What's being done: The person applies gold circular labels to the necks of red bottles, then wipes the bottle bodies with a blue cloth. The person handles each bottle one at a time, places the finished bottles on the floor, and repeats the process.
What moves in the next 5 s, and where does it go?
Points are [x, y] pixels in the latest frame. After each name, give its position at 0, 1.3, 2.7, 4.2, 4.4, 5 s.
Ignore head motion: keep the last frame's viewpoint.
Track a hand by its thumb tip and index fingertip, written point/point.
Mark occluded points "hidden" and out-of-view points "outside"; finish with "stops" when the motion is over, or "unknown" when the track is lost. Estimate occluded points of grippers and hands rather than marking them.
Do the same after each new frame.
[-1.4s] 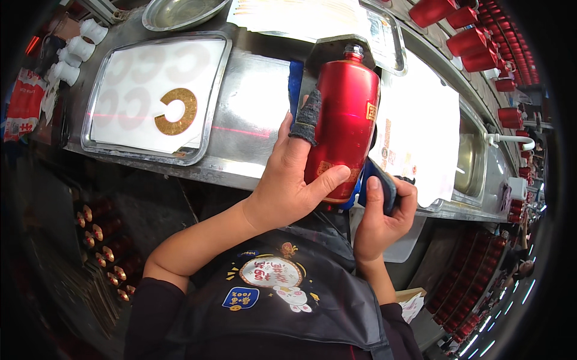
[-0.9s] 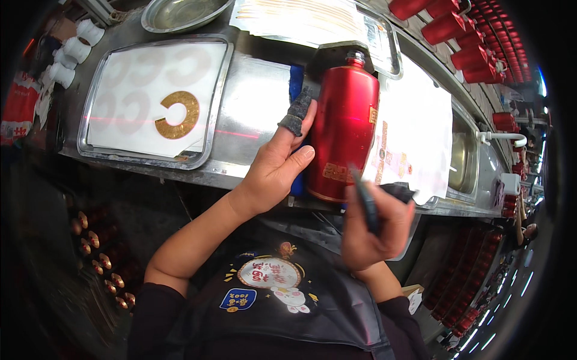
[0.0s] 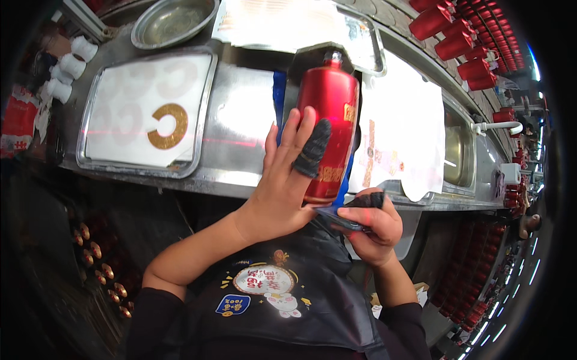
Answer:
red bottle with gold lettering: [328, 128] [287, 129] [246, 228] [139, 327] stops
dark blue scraper: [341, 219] [327, 186] hidden hidden hidden [384, 156]
left hand: [324, 197]/[326, 124] [301, 202]/[287, 119] [263, 75]/[254, 78] [117, 296]/[117, 297] [77, 196]/[71, 193] outside
right hand: [339, 221]/[341, 213] [330, 205]/[333, 196] [338, 236]/[330, 140] [291, 111]/[275, 70] [320, 120]/[313, 82] [378, 124]/[382, 107]

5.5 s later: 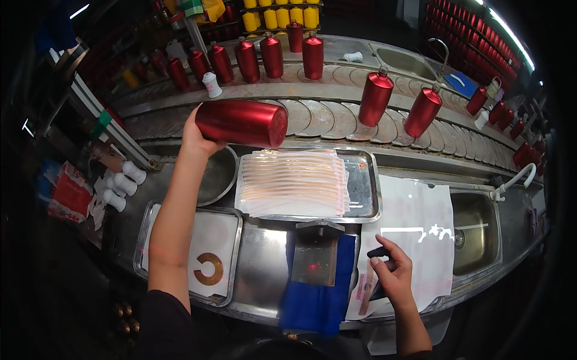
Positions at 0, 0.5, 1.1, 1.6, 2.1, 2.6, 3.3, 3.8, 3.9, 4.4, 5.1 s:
plain red bottle: [240, 123] [240, 256] [265, 285] [271, 281] [271, 281] [271, 281] [271, 281] [271, 281] [271, 281] [278, 272] [267, 262]
gold C-shaped label: [209, 268] [209, 268] [209, 268] [208, 268] [176, 234] [167, 228] [225, 310] [293, 299] [296, 283] [297, 274] [287, 267]
dark blue scraper: [379, 288] hidden hidden hidden hidden hidden hidden [311, 340] [317, 319] [308, 315] [302, 308]
left hand: [202, 101]/[216, 100] [193, 204]/[225, 208] [276, 314]/[256, 258] [192, 274]/[166, 250] [162, 230]/[151, 226] [156, 224]/[145, 222] [204, 313]/[192, 291] [261, 310]/[242, 287] [268, 294]/[251, 275] [275, 292]/[264, 249] [260, 278]/[255, 244]
right hand: [371, 261]/[377, 236] [263, 304]/[262, 248] [307, 324]/[310, 284] [339, 295]/[346, 260] [354, 288]/[360, 257] [349, 301]/[350, 272] [236, 329]/[230, 312] [306, 309]/[306, 280] [308, 285]/[309, 251] [298, 284]/[330, 231] [291, 277]/[312, 227]

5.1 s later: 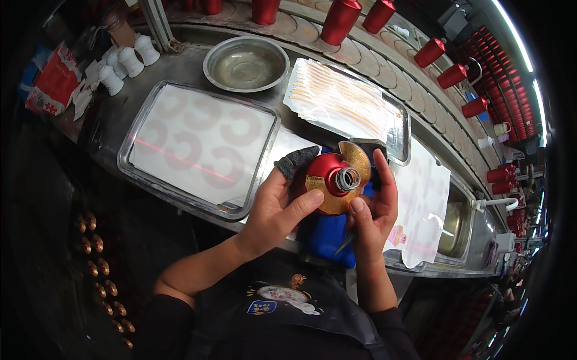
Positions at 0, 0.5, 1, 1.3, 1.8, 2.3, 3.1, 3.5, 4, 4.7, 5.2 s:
plain red bottle: [328, 180] [330, 185] [329, 187] [329, 187] [325, 183] [325, 183] [325, 183] [322, 184] [316, 191] [322, 201] [315, 197]
gold C-shaped label: [341, 191] [347, 199] [350, 202] [350, 199] [348, 201] [339, 181] [348, 200] [340, 197] [330, 203] [328, 211] [324, 204]
dark blue scraper: [345, 241] [347, 240] [347, 245] [347, 245] [349, 240] [348, 232] [350, 232] [348, 231] [351, 230] [350, 229] [345, 232]
left hand: [322, 197]/[320, 154] [321, 196]/[321, 154] [323, 198]/[319, 154] [334, 215]/[324, 156] [334, 248]/[315, 181] [320, 207]/[310, 169] [325, 226]/[316, 199] [330, 212]/[317, 162] [314, 229]/[317, 154] [309, 241]/[333, 171] [315, 212]/[324, 167]
right hand: [348, 204]/[375, 158] [350, 201]/[375, 157] [352, 203]/[377, 157] [348, 206]/[376, 158] [350, 204]/[381, 157] [349, 186]/[380, 140] [350, 184]/[364, 143] [345, 185]/[356, 142] [344, 190]/[360, 145] [348, 187]/[366, 143] [330, 187]/[328, 161]

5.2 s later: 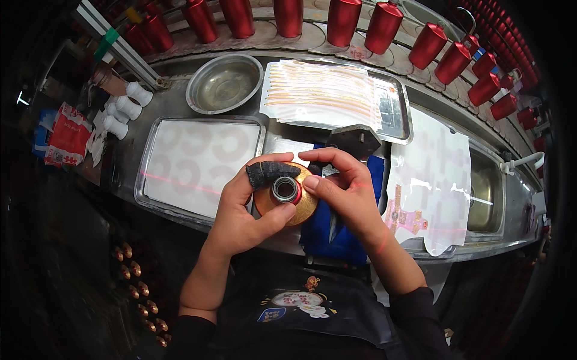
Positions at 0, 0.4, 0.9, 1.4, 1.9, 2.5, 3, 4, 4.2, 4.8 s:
plain red bottle: [284, 194] [283, 194] [284, 193] [284, 192] [285, 194] [285, 192] [286, 191] [294, 192] stops
gold C-shaped label: [291, 200] [293, 197] [294, 195] [293, 195] [288, 201] [291, 197] [293, 193] [303, 189] [305, 188] [306, 192]
dark blue scraper: [334, 225] [332, 230] [332, 223] [347, 203] [330, 167] [347, 174] [309, 220] [310, 216] [308, 215] [313, 215]
left hand: [291, 209]/[291, 163] [295, 208]/[290, 167] [293, 206]/[289, 163] [292, 206]/[286, 160] [292, 214]/[287, 160] [290, 213]/[289, 162] [295, 225]/[292, 162] [320, 211]/[285, 173] [321, 205]/[281, 174] [314, 217]/[291, 168]
right hand: [305, 182]/[302, 156] [306, 193]/[304, 167] [306, 180]/[303, 160] [339, 160]/[324, 162] [316, 178]/[321, 153] [335, 176]/[340, 158] [313, 236]/[306, 234] [316, 242]/[299, 229] [319, 232]/[301, 218] [321, 229]/[305, 223]

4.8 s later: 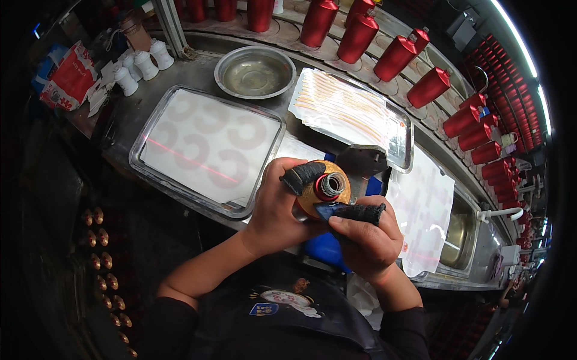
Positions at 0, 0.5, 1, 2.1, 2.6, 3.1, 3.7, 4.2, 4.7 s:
plain red bottle: [318, 192] [319, 190] [312, 191] [302, 195] [307, 193] [313, 199] [311, 190] [320, 179] [315, 171]
gold C-shaped label: [325, 193] [326, 190] [317, 191] [306, 197] [313, 194] [319, 202] [317, 192] [327, 174] [318, 162]
dark blue scraper: [334, 213] [332, 211] [330, 210] [351, 179] [360, 180] [321, 148] [364, 158] [326, 224] [342, 234]
left hand: [324, 217]/[320, 168] [328, 220]/[319, 165] [323, 224]/[312, 165] [310, 223]/[312, 168] [316, 231]/[310, 160] [305, 230]/[304, 142] [312, 229]/[317, 166] [340, 204]/[300, 163] [332, 199]/[309, 141]
right hand: [334, 227]/[330, 218] [332, 227]/[329, 216] [333, 224]/[331, 212] [341, 183]/[348, 174] [345, 179]/[353, 169] [307, 164]/[304, 148] [351, 154]/[357, 150] [325, 237]/[320, 225] [333, 240]/[342, 220]

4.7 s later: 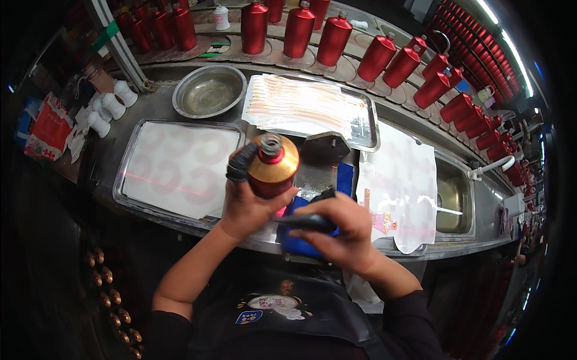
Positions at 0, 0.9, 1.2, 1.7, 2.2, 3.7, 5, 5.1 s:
plain red bottle: [272, 169] [320, 203] [320, 205] [320, 205] [320, 205] [340, 196] stops
gold C-shaped label: [272, 160] [326, 160] [327, 162] [327, 162] hidden [342, 141] stops
dark blue scraper: [305, 222] [351, 240] [361, 243] [366, 237] [395, 175] [373, 280] stops
thin gold strip label: hidden hidden hidden hidden [379, 132] [344, 246] [350, 249] [350, 249]
left hand: [295, 192]/[259, 143] [343, 200]/[305, 168] [245, 117]/[228, 120] [238, 114]/[228, 115] [380, 115]/[370, 104] [322, 258]/[313, 206] [343, 248]/[321, 198] [343, 248]/[321, 198]
right hand: [298, 230]/[299, 208] [334, 220]/[338, 193] [349, 214]/[352, 188] [357, 208]/[362, 182] [375, 147]/[365, 137] [360, 248]/[363, 252] [365, 249]/[369, 253] [364, 249]/[368, 253]

